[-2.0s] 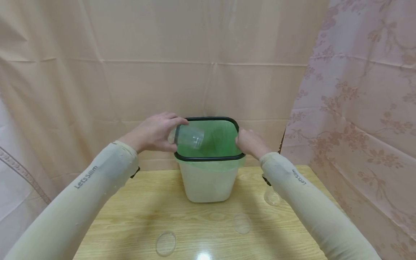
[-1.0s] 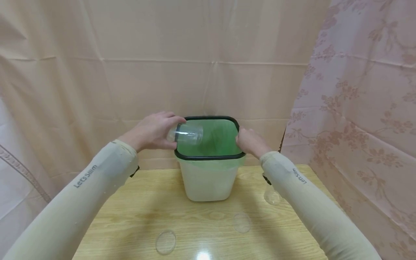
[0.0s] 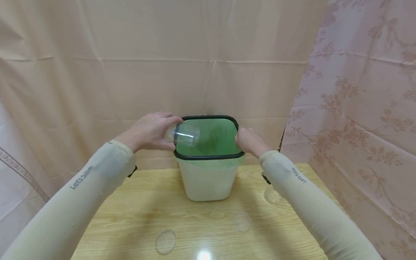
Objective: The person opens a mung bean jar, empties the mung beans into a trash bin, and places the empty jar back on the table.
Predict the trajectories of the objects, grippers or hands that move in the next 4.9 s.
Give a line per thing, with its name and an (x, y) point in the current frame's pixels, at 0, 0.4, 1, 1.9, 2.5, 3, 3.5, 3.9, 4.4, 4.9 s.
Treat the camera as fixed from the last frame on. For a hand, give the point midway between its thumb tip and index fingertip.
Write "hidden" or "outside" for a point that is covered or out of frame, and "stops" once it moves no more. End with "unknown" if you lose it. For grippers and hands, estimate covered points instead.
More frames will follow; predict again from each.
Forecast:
clear plastic jar: (183, 134) (184, 133) (183, 135) (183, 135) (184, 135) (179, 131) (168, 128) (157, 135) (149, 154) (150, 165)
left hand: (180, 135) (180, 135) (181, 136) (180, 136) (180, 136) (179, 134) (168, 131) (159, 141) (153, 157) (153, 169)

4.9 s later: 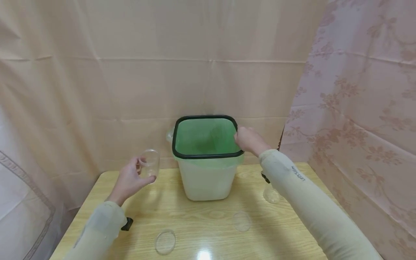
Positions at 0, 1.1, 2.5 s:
clear plastic jar: (149, 165) (149, 187) (150, 191)
left hand: (152, 169) (151, 187) (153, 192)

